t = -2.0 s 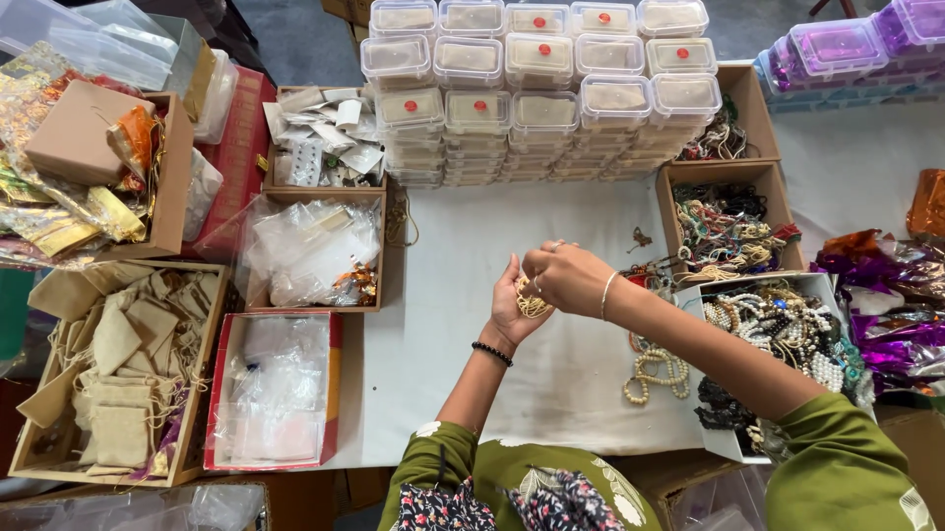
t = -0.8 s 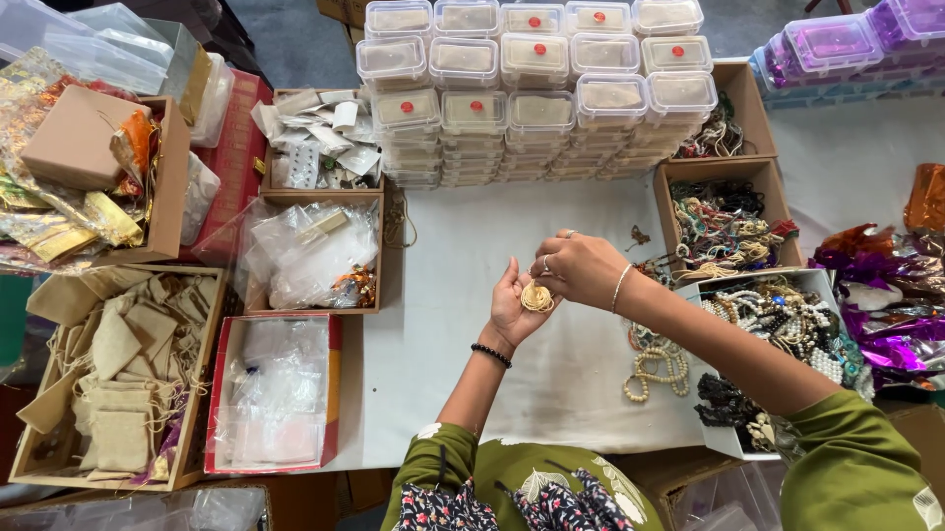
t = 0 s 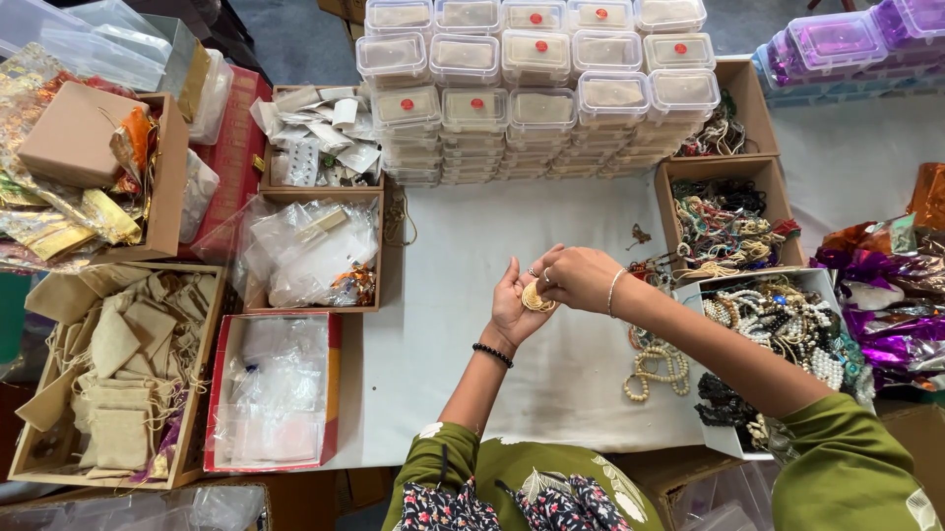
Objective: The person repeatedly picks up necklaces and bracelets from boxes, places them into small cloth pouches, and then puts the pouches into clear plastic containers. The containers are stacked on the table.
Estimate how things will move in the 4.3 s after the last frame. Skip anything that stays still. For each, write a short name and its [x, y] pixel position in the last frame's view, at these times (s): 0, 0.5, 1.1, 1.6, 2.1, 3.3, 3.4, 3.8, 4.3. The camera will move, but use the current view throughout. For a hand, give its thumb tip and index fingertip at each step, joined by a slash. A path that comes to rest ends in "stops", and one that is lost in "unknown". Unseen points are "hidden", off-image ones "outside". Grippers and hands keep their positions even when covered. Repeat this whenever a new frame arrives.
cream bead necklace: [537, 296] [536, 300] [535, 300] hidden hidden [523, 295] [498, 310] [442, 325] [514, 311]
beige drawstring cloth pouch: hidden hidden hidden hidden hidden [151, 398] [154, 378] [415, 312] [477, 291]
left hand: [514, 254]/[560, 247] [513, 255]/[558, 249] [516, 257]/[559, 249] [508, 273]/[535, 257] [482, 279]/[467, 285] [120, 387]/[120, 392] [141, 376]/[144, 376] [415, 323]/[388, 310] [472, 312]/[454, 295]
right hand: [548, 295]/[542, 292] [541, 290]/[537, 282] [539, 293]/[547, 281] [524, 305]/[507, 294] [529, 295]/[508, 288] [541, 283]/[514, 276] [513, 292]/[484, 293] [464, 280]/[418, 309] [539, 276]/[493, 292]

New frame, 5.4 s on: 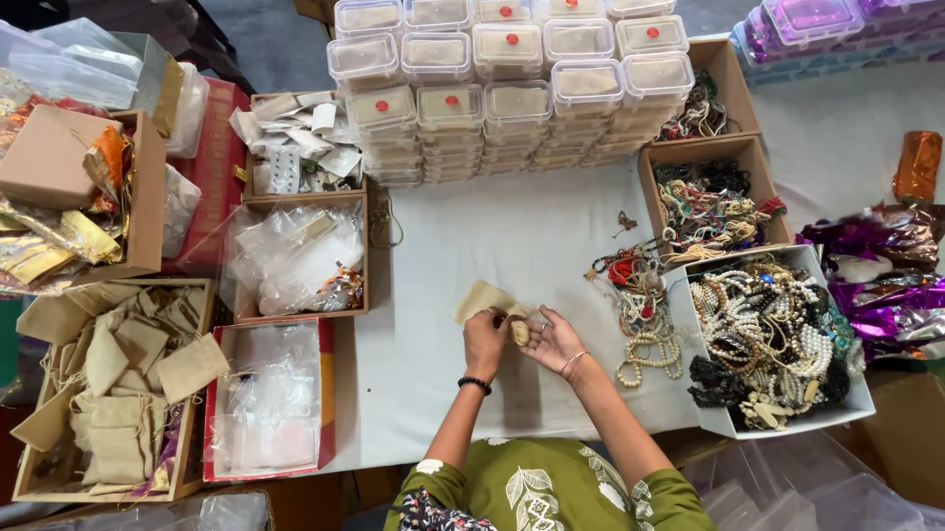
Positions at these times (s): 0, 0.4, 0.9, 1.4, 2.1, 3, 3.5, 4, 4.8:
beige drawstring cloth pouch: [484, 302] [508, 306] [513, 288] [504, 293] [506, 288] [506, 283] [508, 270] [511, 322] [513, 325]
left hand: [509, 317]/[504, 315] [508, 305]/[509, 300] [516, 295]/[500, 261] [455, 330]/[467, 304] [489, 311]/[499, 308] [489, 296]/[494, 286] [490, 281]/[491, 272] [493, 331]/[495, 323] [486, 326]/[469, 313]
right hand: [541, 306]/[514, 320] [557, 329]/[525, 312] [528, 293]/[530, 285] [543, 341]/[545, 322] [526, 312]/[519, 309] [521, 300]/[517, 286] [528, 277]/[524, 270] [531, 325]/[528, 318] [524, 311]/[538, 310]

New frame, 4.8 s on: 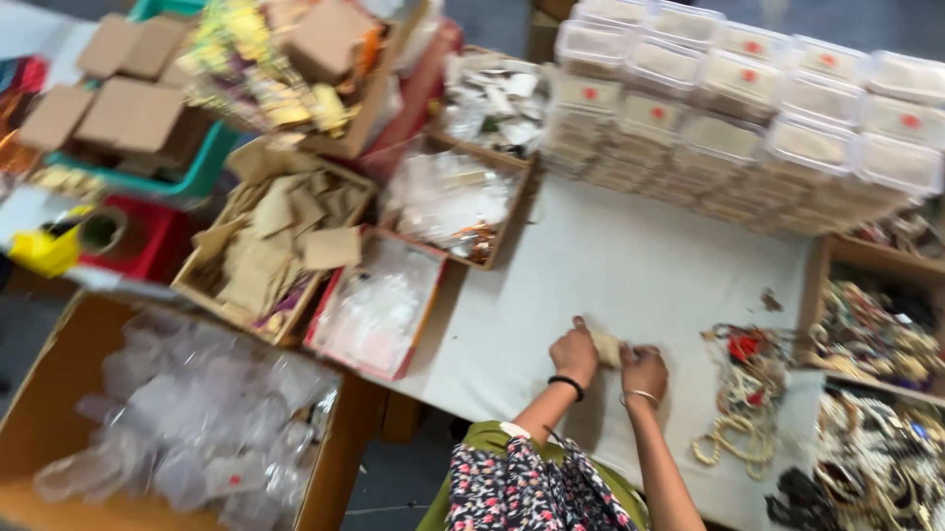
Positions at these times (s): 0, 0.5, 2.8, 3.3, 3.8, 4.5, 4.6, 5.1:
beige drawstring cloth pouch: [607, 350] [574, 348] hidden [586, 351] [603, 337] [596, 329] stops
clear plastic container with red sticker: [233, 476] [233, 476] [243, 486] [483, 346] [605, 340] [602, 329] stops
left hand: [581, 337]/[570, 317] [548, 338]/[535, 329] [285, 485]/[260, 462] [487, 384]/[496, 373] [582, 383]/[599, 375] [569, 336]/[570, 309] [575, 326]/[574, 296] [571, 323]/[581, 306]
right hand: [623, 343]/[636, 350] [585, 336]/[589, 337] unknown

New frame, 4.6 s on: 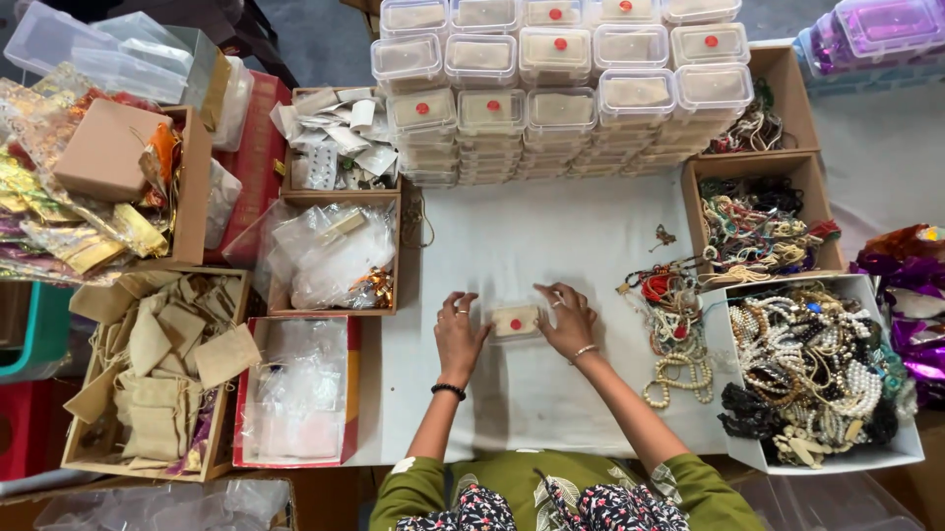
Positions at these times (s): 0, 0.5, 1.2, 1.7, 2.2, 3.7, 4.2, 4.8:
beige drawstring cloth pouch: [514, 322] [512, 320] [556, 109] hidden hidden hidden hidden hidden
clear plastic container with red sticker: [514, 322] [515, 323] [560, 102] stops
left hand: [492, 324]/[480, 296] [489, 322]/[492, 300] [448, 348]/[447, 340] [447, 350]/[446, 341] [446, 348]/[446, 344] [429, 355]/[434, 350] [453, 364]/[447, 352] [504, 322]/[505, 315]
right hand: [536, 323]/[538, 283] [544, 310]/[526, 301] [534, 170]/[545, 152] [573, 206]/[572, 152] [770, 252]/[785, 238] [757, 226]/[738, 207] [713, 212]/[701, 195] [776, 212]/[779, 205]

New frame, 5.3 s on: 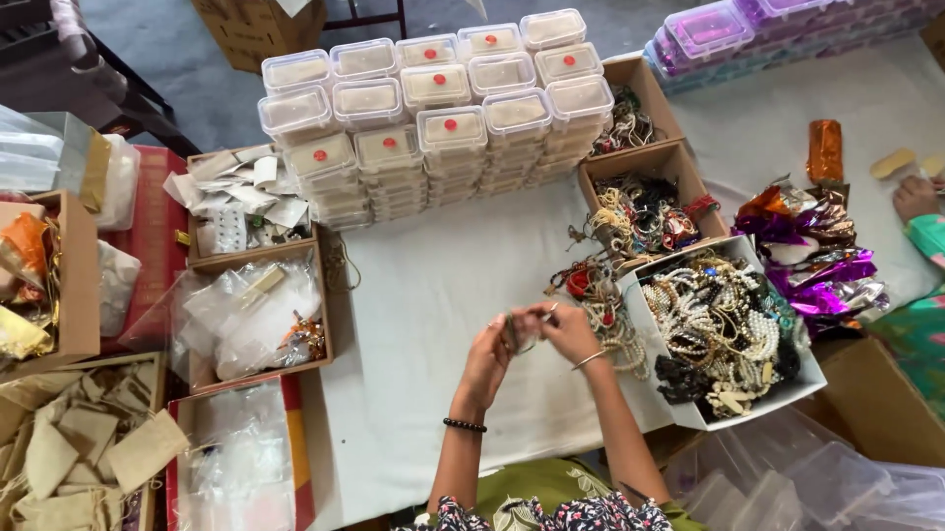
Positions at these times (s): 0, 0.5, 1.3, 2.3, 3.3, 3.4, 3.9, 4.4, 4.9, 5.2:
green bead bracelet: [515, 333] [504, 346] [516, 320] [493, 304] [475, 303] [483, 312] [485, 320] [494, 310] [531, 305] [451, 396]
beige drawstring cloth pouch: [148, 450] [148, 450] [148, 450] [148, 450] [148, 450] [148, 450] [148, 450] [148, 450] [139, 446] [375, 383]
left hand: [504, 315]/[528, 318] [499, 333]/[516, 345] [503, 306]/[521, 320] [499, 314]/[500, 296] [482, 308]/[481, 296] [488, 314]/[480, 299] [490, 325]/[485, 311] [379, 327]/[368, 324] [166, 418]/[165, 420] [385, 391]/[383, 386]
right hand: [531, 317]/[527, 310] [513, 333]/[512, 316] [520, 307]/[515, 297] [511, 325]/[517, 267] [490, 314]/[486, 293] [492, 319]/[484, 301] [494, 326]/[481, 306] [497, 312]/[499, 299] [535, 307]/[536, 296] [460, 399]/[446, 396]

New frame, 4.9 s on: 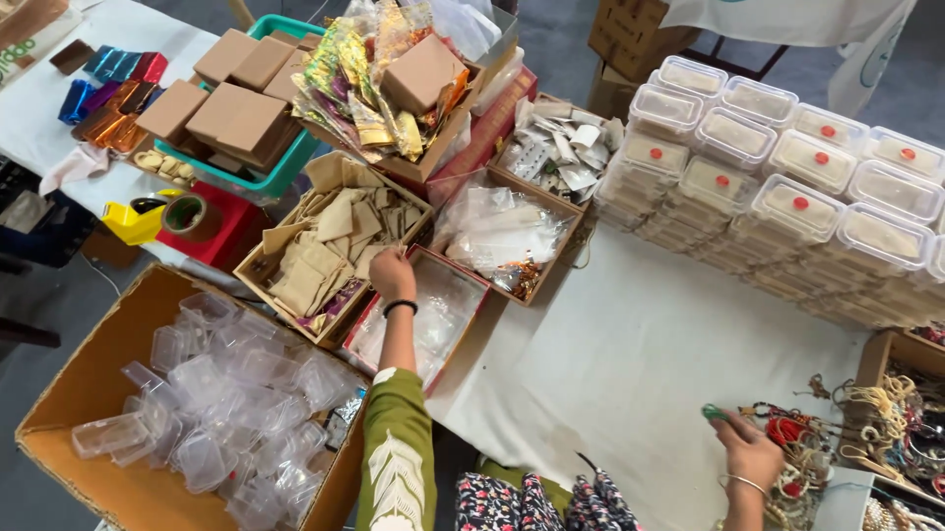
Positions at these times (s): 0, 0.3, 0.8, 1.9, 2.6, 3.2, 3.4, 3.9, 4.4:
green bead bracelet: [713, 414] [593, 418] [615, 435] [636, 471] hidden hidden hidden hidden hidden
beige drawstring cloth pouch: [376, 260] [534, 355] [611, 380] [656, 435] [675, 424] [679, 411] [681, 396] [647, 426] [647, 421]
left hand: [399, 256]/[396, 257] [534, 367]/[535, 362] [624, 396]/[622, 392] [642, 460]/[682, 419] [675, 456]/[702, 420] [683, 400]/[688, 394] [671, 392]/[676, 383] [605, 421]/[610, 417] [634, 427]/[631, 427]
right hand: [716, 419]/[725, 411] [597, 427]/[590, 414] [623, 439]/[616, 438] [644, 476]/[633, 467] [726, 449]/[719, 411] [697, 415]/[721, 385] [693, 407]/[703, 392] [670, 470]/[673, 442] [650, 445]/[649, 443]

